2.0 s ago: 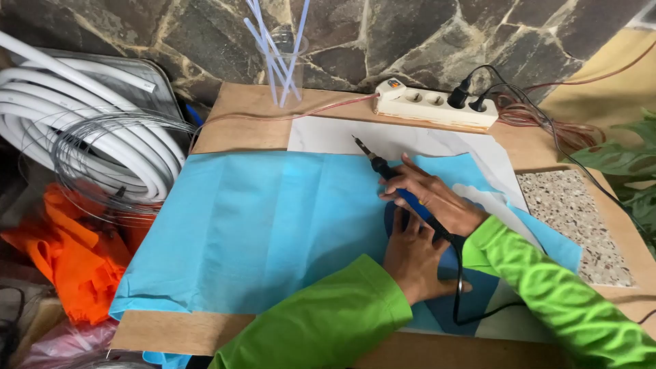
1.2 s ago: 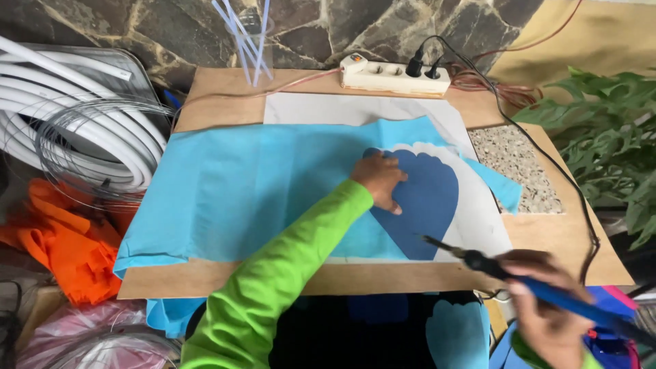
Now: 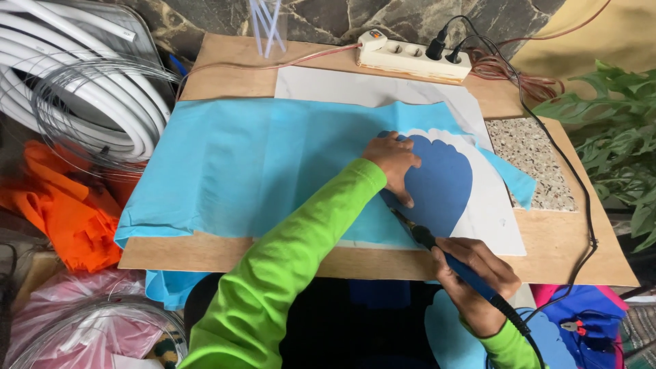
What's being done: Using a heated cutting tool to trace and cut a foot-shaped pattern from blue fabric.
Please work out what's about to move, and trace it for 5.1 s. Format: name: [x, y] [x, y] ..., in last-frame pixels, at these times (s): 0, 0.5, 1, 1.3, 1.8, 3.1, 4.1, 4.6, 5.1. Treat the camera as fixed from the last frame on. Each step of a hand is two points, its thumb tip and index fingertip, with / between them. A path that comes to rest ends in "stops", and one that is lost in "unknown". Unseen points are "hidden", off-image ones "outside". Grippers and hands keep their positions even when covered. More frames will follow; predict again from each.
blue and black soldering iron: [461, 271] [470, 283] [485, 295] [489, 300] [498, 311] [467, 278] [453, 265] [465, 278] [473, 289]
left hand: [413, 210]/[419, 165] [413, 215]/[419, 166] [413, 223]/[419, 165] [411, 226]/[419, 162] [412, 228]/[419, 162] [412, 210]/[421, 165] [411, 213]/[419, 163] [410, 217]/[418, 165] [411, 221]/[419, 165]
right hand: [433, 250]/[439, 241] [445, 264]/[450, 255] [458, 273]/[463, 270] [463, 274]/[468, 274] [471, 288]/[477, 286] [442, 261]/[447, 252] [437, 245]/[433, 244] [446, 257]/[449, 256] [455, 271]/[454, 268]

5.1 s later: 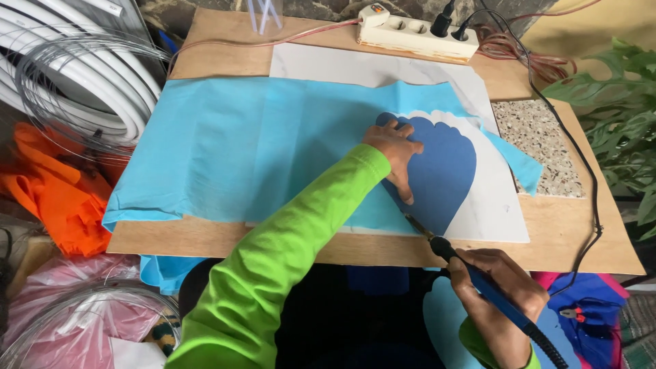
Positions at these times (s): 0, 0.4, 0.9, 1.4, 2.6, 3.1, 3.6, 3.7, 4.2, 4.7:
blue and black soldering iron: [477, 279] [485, 289] [495, 298] [503, 305] [442, 172] [444, 170] [444, 172] [444, 167] [549, 191] [449, 216]
left hand: [412, 208]/[422, 148] [411, 211]/[422, 146] [411, 211]/[424, 143] [412, 211]/[424, 143] [403, 214]/[373, 142] [394, 217]/[369, 143] [382, 194]/[392, 148] [382, 200]/[394, 151] [374, 177]/[390, 146] [371, 178]/[387, 136]
right hand: [458, 259]/[458, 257] [464, 268]/[465, 264] [473, 276]/[478, 271] [481, 283]/[481, 279] [414, 185]/[432, 162] [415, 184]/[435, 163] [416, 185]/[435, 162] [415, 185]/[435, 162] [554, 188]/[551, 163] [429, 201]/[432, 195]

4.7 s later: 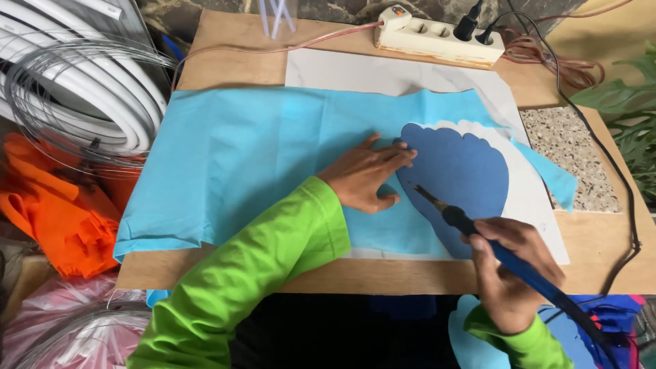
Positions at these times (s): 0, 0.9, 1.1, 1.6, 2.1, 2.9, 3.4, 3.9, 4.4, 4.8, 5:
blue and black soldering iron: [502, 253] [464, 249] [467, 253] [482, 264] [497, 271] [489, 260] [470, 247] [489, 262] [533, 284] [543, 222] [462, 162]
left hand: [398, 199]/[415, 154] [396, 200]/[408, 166] stops
right hand: [478, 235]/[480, 228] [438, 226]/[443, 225] [444, 231]/[446, 229] [459, 237]/[457, 244] [472, 248]/[476, 250] [471, 238]/[469, 234] [449, 225]/[449, 226] [467, 240]/[466, 243] [496, 259]/[498, 261] [520, 215]/[520, 196] [445, 169]/[448, 161]

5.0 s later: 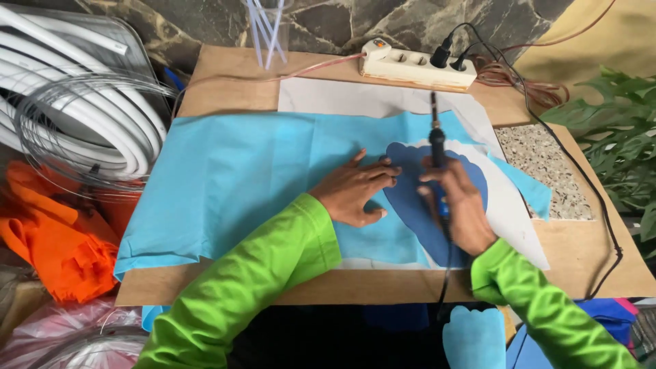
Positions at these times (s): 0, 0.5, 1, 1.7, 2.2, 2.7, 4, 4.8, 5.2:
blue and black soldering iron: [439, 176] [424, 184] [427, 187] [449, 182] [470, 219] [435, 216] [444, 234] [438, 225] [431, 219]
left hand: [383, 214]/[394, 186] [385, 216]/[373, 159] [383, 218]/[376, 155] [390, 195]/[388, 166] [389, 203]/[388, 162] [387, 204]/[385, 162] [385, 208]/[385, 165] stops
right hand: [425, 183]/[427, 176] [402, 200]/[409, 179] [404, 200]/[411, 178] [435, 186]/[431, 167] [453, 218]/[457, 203] [416, 211]/[421, 200] [427, 221]/[426, 220] [421, 211]/[422, 209] [414, 208]/[417, 203]

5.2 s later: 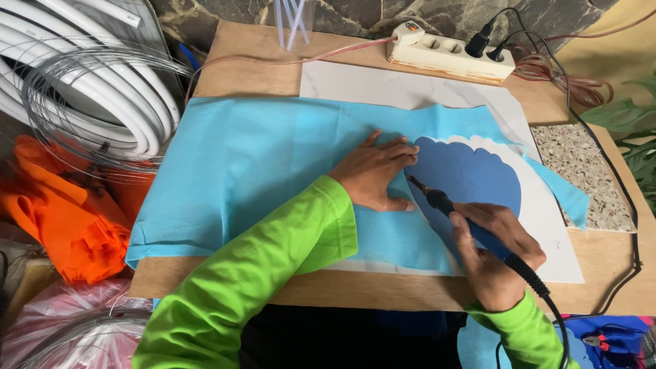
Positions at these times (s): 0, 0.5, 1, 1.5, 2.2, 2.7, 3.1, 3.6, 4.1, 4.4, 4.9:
blue and black soldering iron: [474, 229] [470, 233] [518, 261] [474, 175] [459, 171] [461, 174] [547, 174] [527, 171] [501, 166] [500, 168] [495, 172]
left hand: [412, 210]/[414, 163] [412, 210]/[414, 161] [412, 209]/[414, 161] [415, 209]/[417, 164] [409, 209]/[408, 149] [411, 209]/[428, 188] [443, 224]/[442, 201] [463, 233]/[446, 199] stops
right hand: [456, 215]/[458, 209] [450, 216]/[453, 214] [490, 245]/[495, 233] [453, 183]/[461, 175] [429, 196]/[445, 175] [442, 186]/[444, 169] [541, 181]/[523, 141] [493, 165]/[507, 155] [475, 155]/[483, 153] [475, 157]/[482, 154] [471, 163]/[475, 158]

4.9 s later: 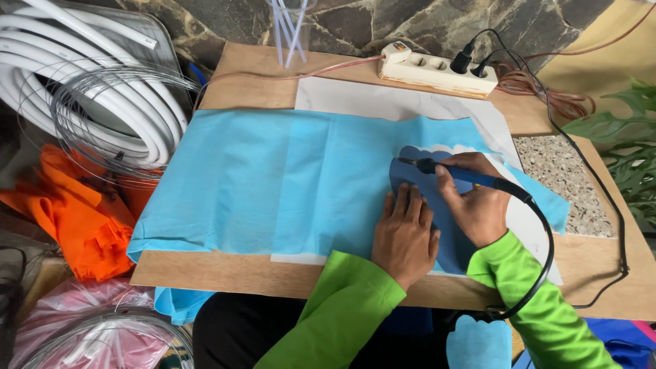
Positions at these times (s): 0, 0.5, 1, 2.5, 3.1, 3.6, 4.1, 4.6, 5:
blue and black soldering iron: [463, 174] [452, 180] [448, 190] [453, 172] [451, 173] [445, 180] [448, 192] [453, 199] [450, 198]
right hand: [442, 166]/[445, 162] [426, 173]/[435, 167] [423, 180]/[430, 176] [433, 162]/[440, 159] [430, 163]/[438, 159] [423, 169]/[428, 166] [425, 181]/[429, 181] [427, 190]/[433, 190] [426, 187]/[429, 188]

